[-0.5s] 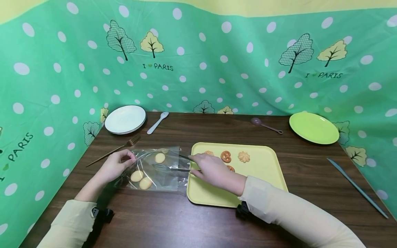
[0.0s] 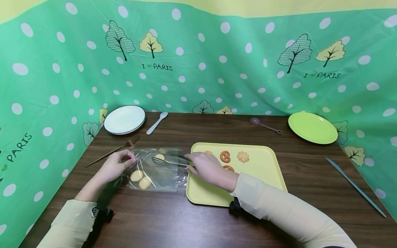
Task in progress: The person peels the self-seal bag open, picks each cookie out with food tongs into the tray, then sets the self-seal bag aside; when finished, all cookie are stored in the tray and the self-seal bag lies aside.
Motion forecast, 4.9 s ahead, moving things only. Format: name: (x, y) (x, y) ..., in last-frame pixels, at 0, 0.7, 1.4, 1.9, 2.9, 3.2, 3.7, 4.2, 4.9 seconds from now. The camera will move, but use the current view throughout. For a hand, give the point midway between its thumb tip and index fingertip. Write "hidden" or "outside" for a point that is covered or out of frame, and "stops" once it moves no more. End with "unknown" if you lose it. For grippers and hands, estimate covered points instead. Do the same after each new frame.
metal food tongs: (177, 161) (188, 164) (246, 171) (270, 180) (208, 170) (192, 171) (176, 174) (173, 170) (171, 171)
round pale cookie: (159, 158) (166, 162) (219, 165) (244, 172) stops
round pale cookie: (145, 183) (145, 183) (145, 183) (145, 183) (145, 183) (145, 183) (145, 183) (147, 178) (150, 172)
right hand: (191, 162) (201, 166) (264, 177) (291, 188) (225, 174) (207, 173) (190, 174) (189, 171) (187, 173)

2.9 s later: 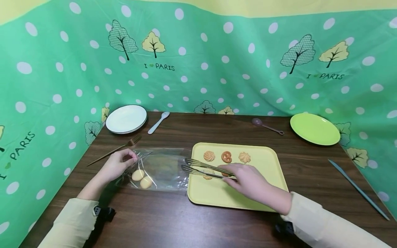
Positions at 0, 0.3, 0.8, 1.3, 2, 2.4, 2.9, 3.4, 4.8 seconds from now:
metal food tongs: (210, 170) (194, 171) (177, 174) (174, 170) (173, 171) (172, 172) (180, 172) (208, 172) (194, 171)
round pale cookie: (146, 183) (146, 183) (146, 183) (149, 178) (152, 171) (151, 172) (158, 171) (178, 171) (173, 171)
right hand: (227, 174) (209, 173) (192, 174) (191, 172) (189, 173) (187, 173) (196, 173) (225, 177) (209, 173)

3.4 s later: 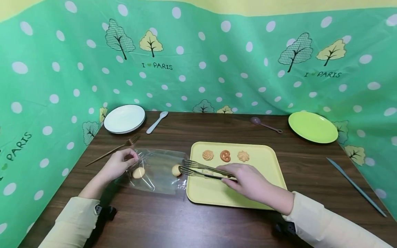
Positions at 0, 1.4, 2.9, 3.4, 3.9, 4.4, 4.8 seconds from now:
metal food tongs: (207, 172) (193, 171) (221, 181) (183, 174) (164, 172) (160, 171) (166, 170)
round pale cookie: (177, 170) (172, 171) (209, 190) stops
right hand: (224, 175) (207, 172) (239, 184) (198, 175) (180, 171) (175, 170) (182, 169)

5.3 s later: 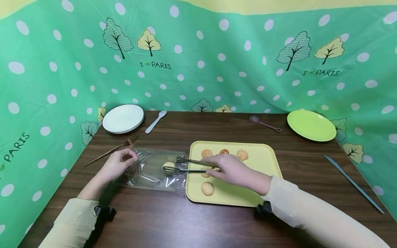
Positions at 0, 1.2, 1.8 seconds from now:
metal food tongs: (192, 167) (257, 188) (303, 163)
round pale cookie: (169, 167) (227, 185) (227, 185)
right hand: (210, 167) (280, 190) (321, 171)

